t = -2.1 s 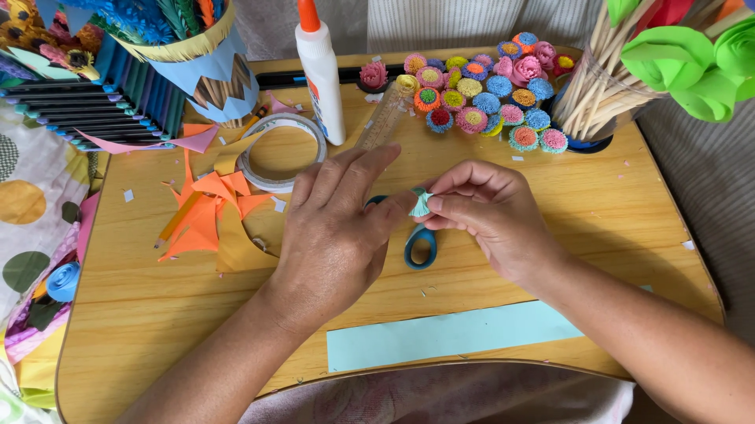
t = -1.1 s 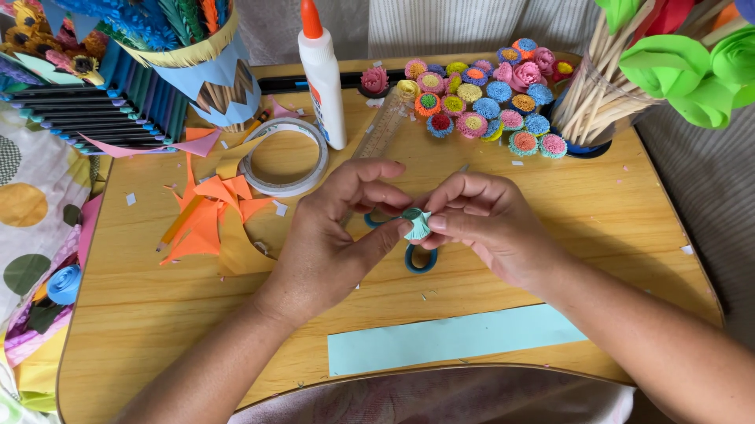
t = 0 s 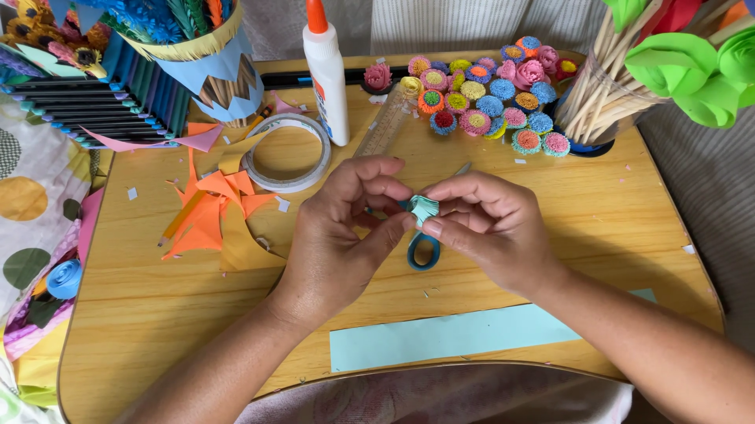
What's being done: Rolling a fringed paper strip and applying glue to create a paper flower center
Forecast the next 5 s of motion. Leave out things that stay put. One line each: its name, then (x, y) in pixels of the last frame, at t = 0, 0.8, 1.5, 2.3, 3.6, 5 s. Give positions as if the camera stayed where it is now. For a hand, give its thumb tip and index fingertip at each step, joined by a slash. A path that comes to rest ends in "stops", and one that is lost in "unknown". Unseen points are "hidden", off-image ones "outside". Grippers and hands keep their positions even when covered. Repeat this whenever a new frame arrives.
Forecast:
mint green fringed paper roll: (422, 208) (425, 216) (425, 209) (419, 224) (421, 204) (440, 189)
left hand: (410, 220)/(396, 168) (413, 220)/(403, 171) (390, 198)/(387, 187) (412, 216)/(416, 213) (415, 220)/(402, 183) (397, 199)/(396, 201)
right hand: (429, 230)/(429, 202) (433, 231)/(428, 204) (426, 228)/(432, 208) (415, 240)/(421, 223) (423, 221)/(425, 197) (431, 204)/(432, 171)

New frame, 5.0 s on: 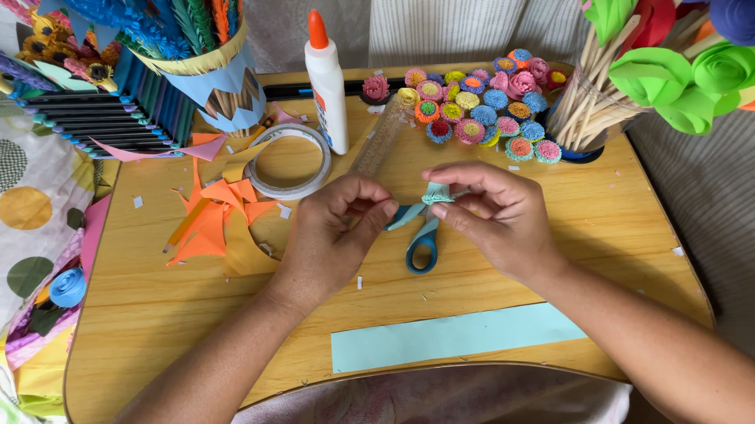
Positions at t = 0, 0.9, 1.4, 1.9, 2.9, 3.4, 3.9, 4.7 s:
mint green fringed paper roll: (436, 194) (431, 207) (432, 205) (428, 210) (427, 208) (420, 214) (418, 220) (427, 202)
left hand: (395, 205)/(394, 206) (383, 184)/(393, 212) (390, 209)/(387, 196) (407, 220)/(392, 221) (396, 210)/(402, 190) (412, 213)/(415, 205) (411, 214)/(417, 204) (380, 207)/(360, 227)
right hand: (428, 209)/(428, 177) (428, 222)/(435, 201) (428, 221)/(437, 199) (426, 226)/(436, 201) (435, 211)/(426, 190) (428, 215)/(421, 197) (426, 218)/(424, 203) (435, 199)/(428, 186)

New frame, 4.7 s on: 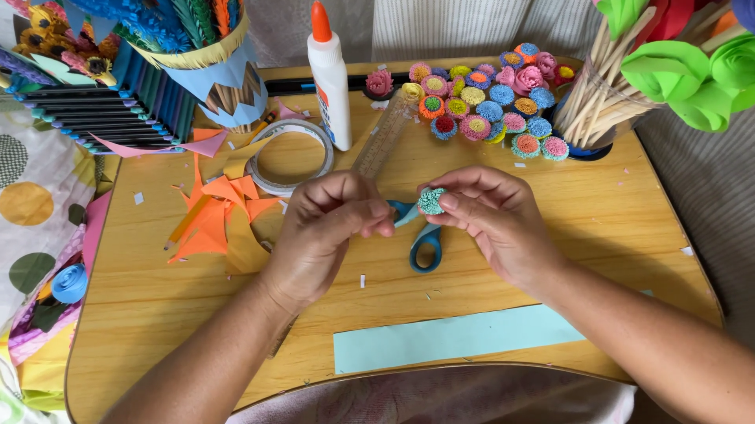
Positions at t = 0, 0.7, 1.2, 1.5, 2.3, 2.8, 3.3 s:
left hand: (384, 206)/(364, 227) (357, 165)/(355, 227) (403, 214)/(371, 124) (431, 223)/(424, 204) (419, 214)/(415, 189) (421, 219)/(418, 193) (419, 220)/(415, 191)
right hand: (441, 199)/(433, 184) (447, 193)/(434, 179) (449, 201)/(439, 184) (440, 215)/(436, 191) (434, 208)/(433, 185) (435, 208)/(435, 191) (433, 220)/(436, 186)

